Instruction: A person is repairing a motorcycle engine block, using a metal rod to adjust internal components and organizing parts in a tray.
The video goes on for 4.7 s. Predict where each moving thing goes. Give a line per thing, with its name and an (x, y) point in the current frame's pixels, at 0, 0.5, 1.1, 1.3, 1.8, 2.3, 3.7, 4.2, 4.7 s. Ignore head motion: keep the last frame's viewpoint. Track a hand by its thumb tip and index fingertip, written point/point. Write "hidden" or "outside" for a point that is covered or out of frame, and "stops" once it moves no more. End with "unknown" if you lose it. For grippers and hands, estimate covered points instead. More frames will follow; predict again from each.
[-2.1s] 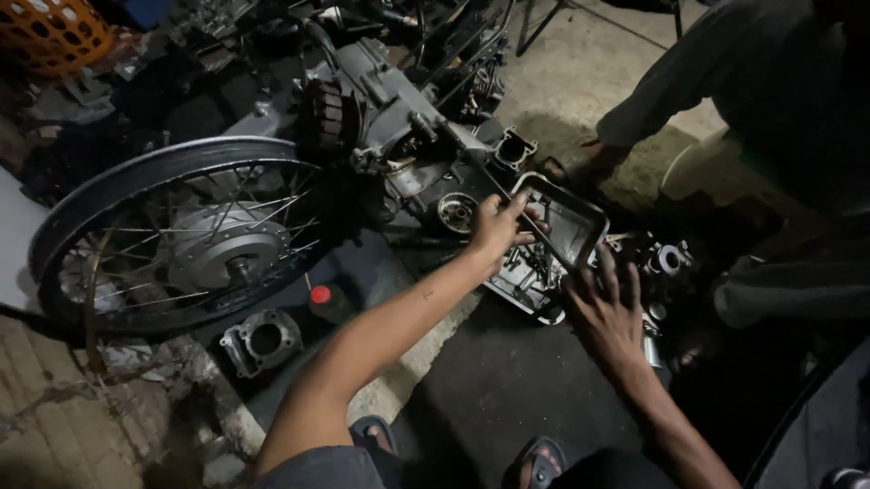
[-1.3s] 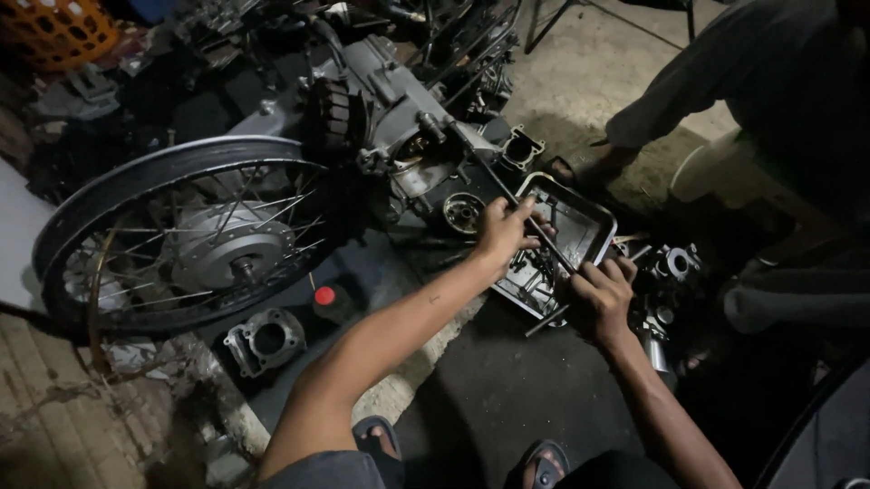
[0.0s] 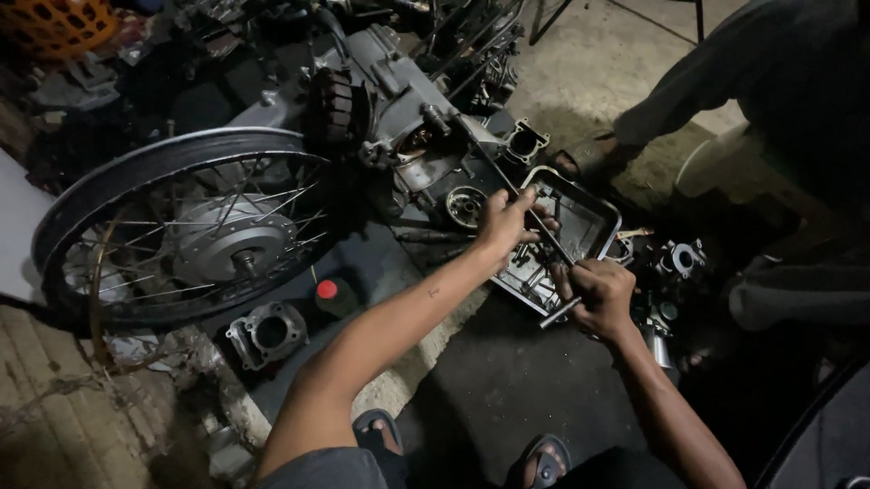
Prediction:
T-handle socket wrench: (530, 213) (527, 213) (526, 219) (524, 215) (521, 211) (520, 211) (522, 211) (485, 235) (451, 249)
left hand: (529, 188)/(527, 196) (525, 195)/(502, 200) (519, 196)/(511, 195) (519, 190)/(512, 190) (522, 191)/(513, 190) (513, 192)/(504, 190) (515, 193)/(505, 189) (484, 214)/(471, 213) (438, 223)/(433, 225)
right hand: (565, 286)/(574, 289) (567, 304)/(574, 292) (566, 296)/(558, 256) (569, 287)/(560, 249) (567, 289)/(560, 243) (572, 293)/(562, 243) (558, 281)/(559, 248) (540, 315)/(528, 271) (491, 308)/(486, 278)

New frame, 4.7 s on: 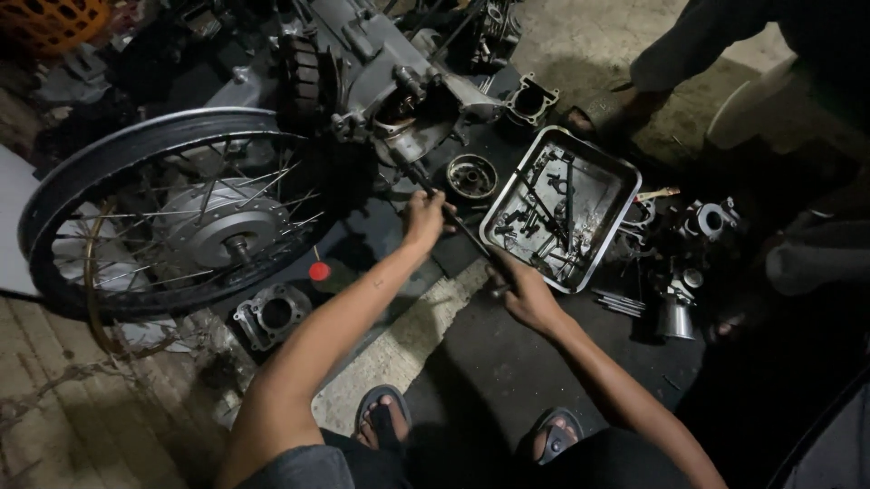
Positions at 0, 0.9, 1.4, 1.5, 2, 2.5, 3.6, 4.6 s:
T-handle socket wrench: (453, 220) (478, 227) (473, 223) (472, 222) (470, 225) (472, 223) (469, 221) (475, 228)
left hand: (440, 193)/(435, 195) (478, 214)/(460, 207) (467, 212)/(455, 207) (467, 212)/(454, 207) (463, 216)/(455, 213) (465, 214)/(459, 211) (460, 210)/(452, 210) (474, 218)/(469, 217)
right hand: (493, 281)/(488, 250) (529, 304)/(515, 257) (525, 297)/(512, 254) (523, 297)/(510, 253) (523, 292)/(511, 252) (519, 293)/(509, 252) (508, 264)/(503, 253) (508, 271)/(505, 265)

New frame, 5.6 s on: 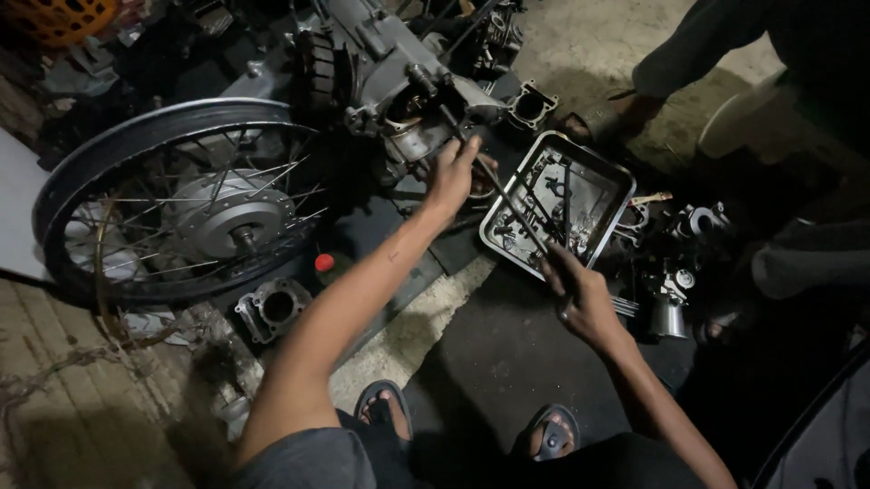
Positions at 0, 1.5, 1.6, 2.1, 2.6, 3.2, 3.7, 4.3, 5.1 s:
T-handle socket wrench: (499, 189) (465, 155) (468, 154) (470, 162) (482, 166) (478, 165) (481, 160) (487, 174) (650, 268)
left hand: (482, 136)/(475, 139) (431, 94)/(445, 104) (435, 99)/(444, 108) (436, 107)/(443, 106) (446, 108)/(445, 115) (450, 115)/(447, 125) (444, 103)/(451, 108) (463, 128)/(460, 112) (579, 230)/(569, 236)
right hand: (547, 274)/(542, 246) (494, 218)/(488, 188) (491, 201)/(488, 191) (489, 214)/(487, 188) (498, 214)/(496, 184) (495, 211)/(492, 186) (518, 189)/(510, 208) (503, 217)/(512, 195) (725, 365)/(709, 320)

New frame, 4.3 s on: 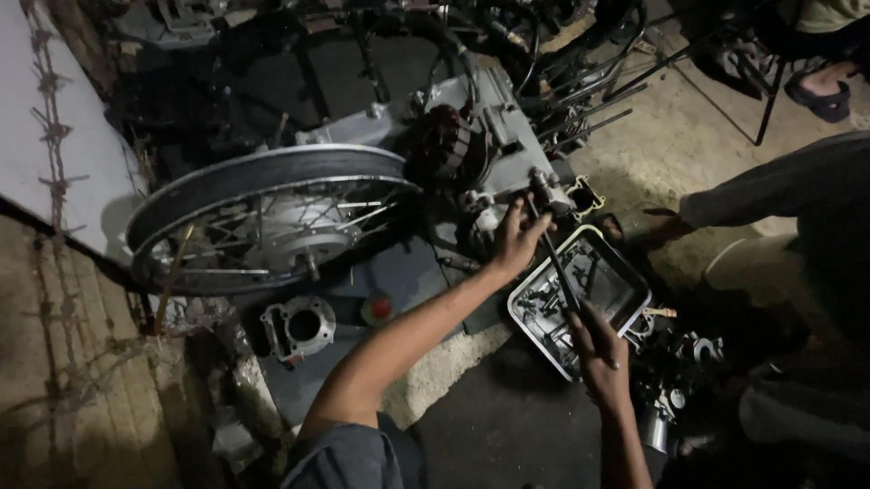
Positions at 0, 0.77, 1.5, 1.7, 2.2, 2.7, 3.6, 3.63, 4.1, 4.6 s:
T-handle socket wrench: (560, 272) (682, 398) (662, 385) (659, 376) (654, 350) (615, 324) (560, 271) stops
long steel bolt: hidden hidden hidden (573, 324) (584, 270) (540, 218) hidden hidden hidden hidden
left hand: (546, 219)/(544, 200) (608, 329)/(593, 328) (543, 341)/(543, 333) (565, 334)/(563, 325) (581, 266)/(581, 262) (556, 242)/(559, 234) (522, 193)/(525, 188) (522, 192)/(524, 189) (518, 196)/(516, 193) (522, 194)/(527, 197)
right hand: (573, 323)/(582, 300) outside/(732, 467) (730, 459)/(725, 428) (732, 471)/(726, 429) (749, 440)/(733, 412) (686, 421)/(677, 393) (597, 364)/(596, 336) stops

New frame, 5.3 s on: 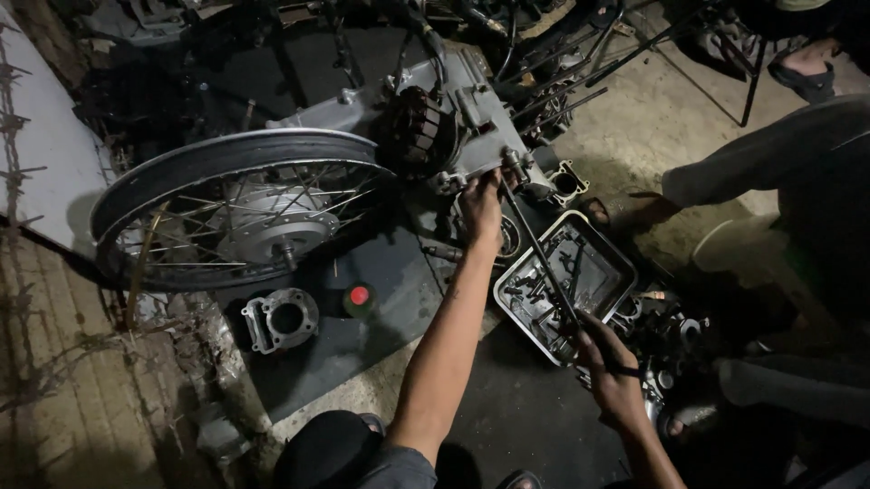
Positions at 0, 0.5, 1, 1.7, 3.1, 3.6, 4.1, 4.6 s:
left hand: (494, 174)/(492, 179) (497, 172)/(500, 166) (547, 235)/(556, 228) (535, 248)/(525, 236) (538, 248)/(520, 236) (540, 237)/(543, 241) (534, 225)/(536, 218) (537, 219)/(536, 223)
right hand: (582, 337)/(580, 312) (574, 323)/(560, 301) (592, 299)/(561, 288) (590, 322)/(567, 348) (555, 349)/(558, 337) (542, 368)/(545, 340) (535, 365)/(539, 340) (537, 378)/(525, 358)

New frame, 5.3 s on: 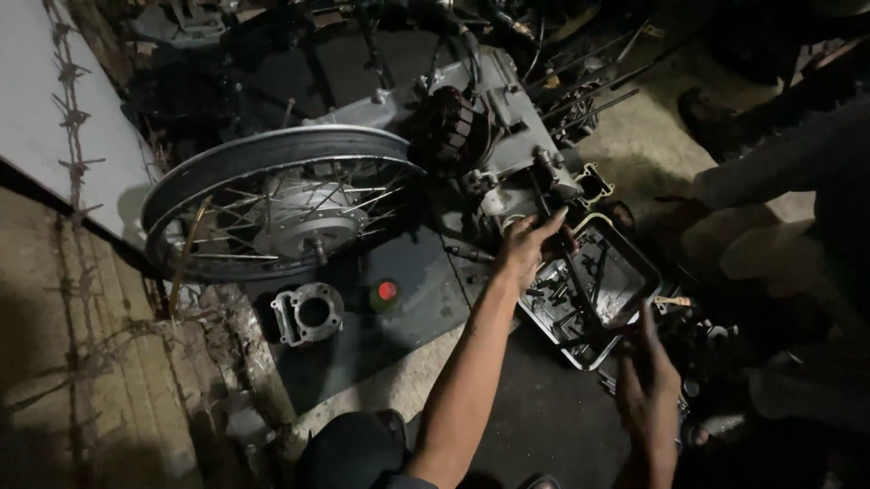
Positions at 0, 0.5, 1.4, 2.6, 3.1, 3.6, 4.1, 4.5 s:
T-handle socket wrench: (567, 258) (573, 263) (574, 257) (543, 248) (545, 257) (556, 265) (552, 251) (553, 247)
left hand: (561, 217)/(563, 220) (563, 208)/(565, 219) (573, 242)/(574, 242) (558, 112)/(522, 123) (556, 130)/(523, 128) (553, 143)/(534, 146) (534, 185)/(523, 186) (545, 182)/(543, 182)
right hand: (625, 359)/(644, 303) (607, 362)/(637, 305) (627, 341)/(596, 365) (579, 319)/(572, 304) (579, 317)/(576, 304) (599, 321)/(598, 311) (587, 307)/(586, 297) (585, 304)/(583, 293)

